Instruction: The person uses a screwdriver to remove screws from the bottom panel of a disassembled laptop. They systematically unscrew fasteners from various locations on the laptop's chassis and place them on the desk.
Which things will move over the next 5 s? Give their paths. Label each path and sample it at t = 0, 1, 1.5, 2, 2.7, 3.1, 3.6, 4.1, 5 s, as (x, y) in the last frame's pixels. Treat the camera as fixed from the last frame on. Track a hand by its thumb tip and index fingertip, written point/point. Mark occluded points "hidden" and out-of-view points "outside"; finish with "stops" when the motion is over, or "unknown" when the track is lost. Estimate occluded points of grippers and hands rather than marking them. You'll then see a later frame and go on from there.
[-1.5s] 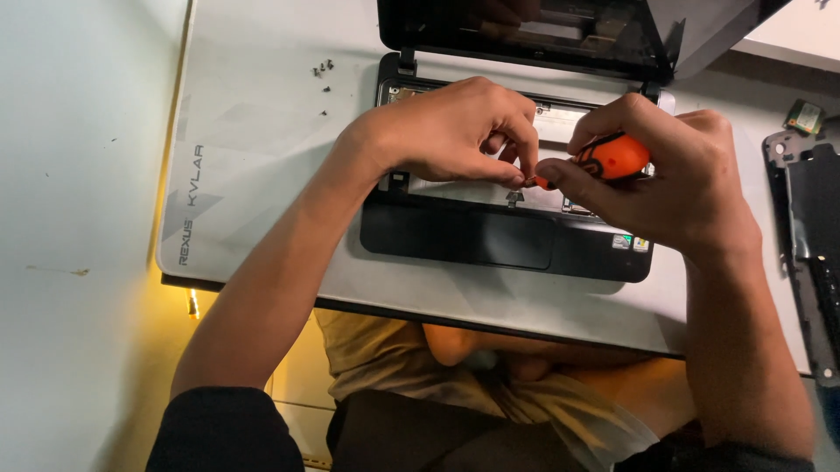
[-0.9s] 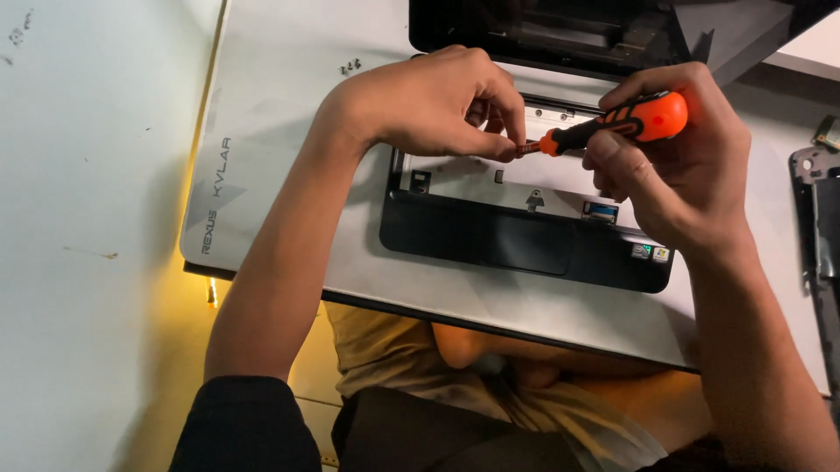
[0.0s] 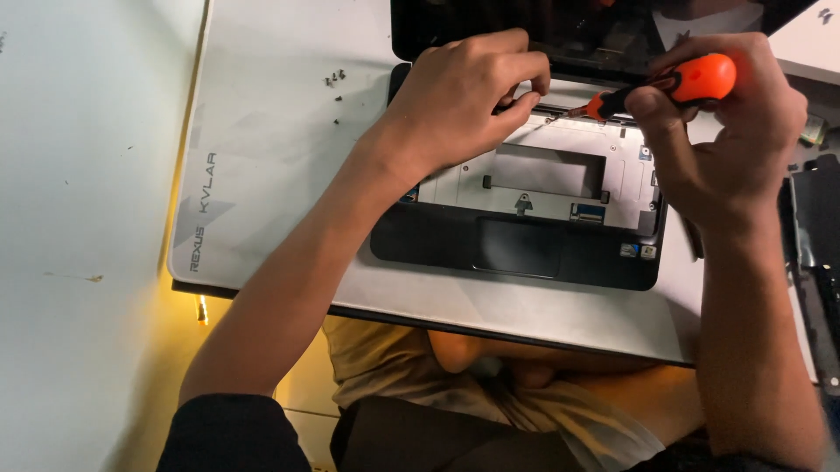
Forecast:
orange and black screwdriver: (646, 94) (627, 104) (663, 93) (666, 107) (638, 71) (627, 75) (629, 77) (625, 73) (609, 33)
left hand: (532, 89)/(531, 93) (530, 97)/(532, 101) (548, 108)/(543, 110) (554, 120)/(556, 115) (573, 110)/(565, 105) (559, 116)/(563, 106) (556, 113)/(562, 109) (550, 114)/(559, 107) (585, 116)/(578, 76)
right hand: (642, 86)/(671, 66) (609, 104)/(646, 77) (657, 90)/(686, 64) (656, 111)/(676, 81) (612, 75)/(648, 53) (597, 77)/(628, 62) (594, 79)/(625, 60) (589, 78)/(625, 59) (577, 16)/(663, 57)

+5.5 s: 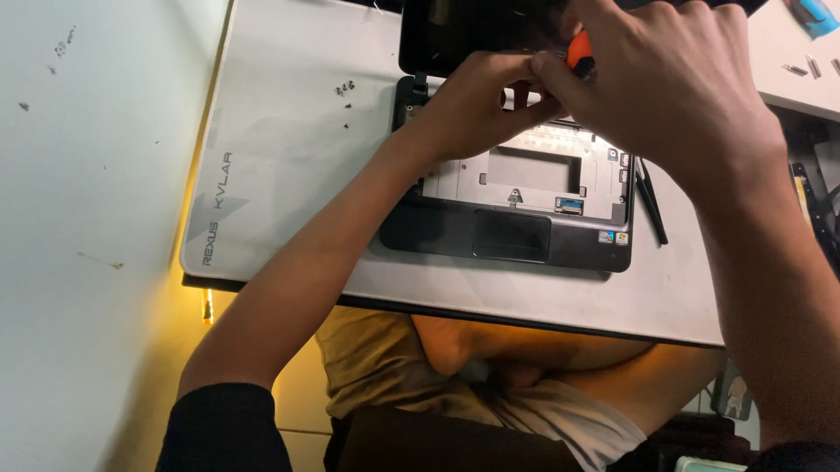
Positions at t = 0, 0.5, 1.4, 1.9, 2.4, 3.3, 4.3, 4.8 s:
orange and black screwdriver: (579, 52) (595, 82) (615, 73) (595, 87) (584, 86) (688, 53) (738, 46) (745, 89)
left hand: (564, 112)/(553, 104) (571, 124)/(567, 112) outside/(453, 20) outside/(484, 0) outside/(458, 4) (529, 124)/(525, 116) (556, 120)/(532, 120) (564, 109)/(537, 113)
right hand: (537, 65)/(582, 27) (554, 69)/(626, 95) (593, 65)/(615, 35) (587, 86)/(630, 49) (583, 87)/(628, 45) (680, 33)/(725, 23) (721, 28)/(759, 7) (738, 105)/(729, 93)

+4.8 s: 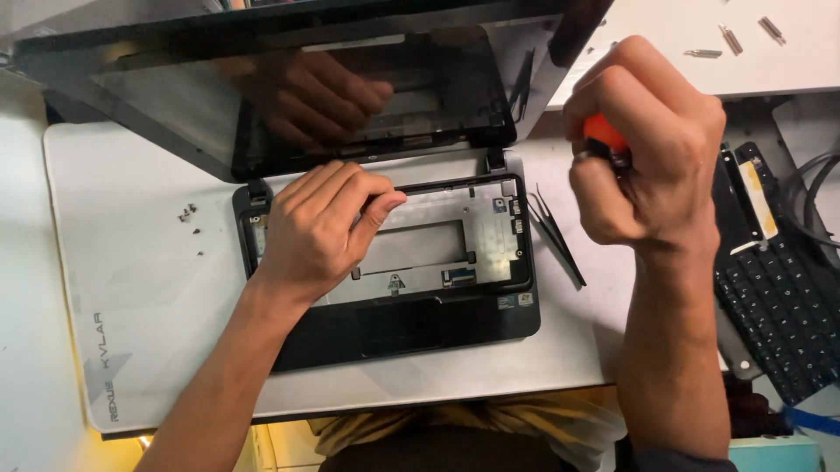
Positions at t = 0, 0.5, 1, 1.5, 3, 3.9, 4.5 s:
orange and black screwdriver: (602, 136) (461, 224) (473, 209) (471, 210) (457, 212) (446, 220) (484, 166)
left hand: (404, 195)/(383, 199) (365, 207)/(377, 213) (317, 227)/(306, 207) (338, 354)/(305, 316) (354, 312)/(340, 266) (399, 321)/(389, 278) (408, 313)/(392, 296)
right hand: (598, 157)/(586, 144) (387, 198)/(383, 178) (416, 173)/(419, 181) (415, 174)/(422, 186) (416, 208)/(424, 208) (409, 251)/(417, 239) (437, 180)/(449, 172)

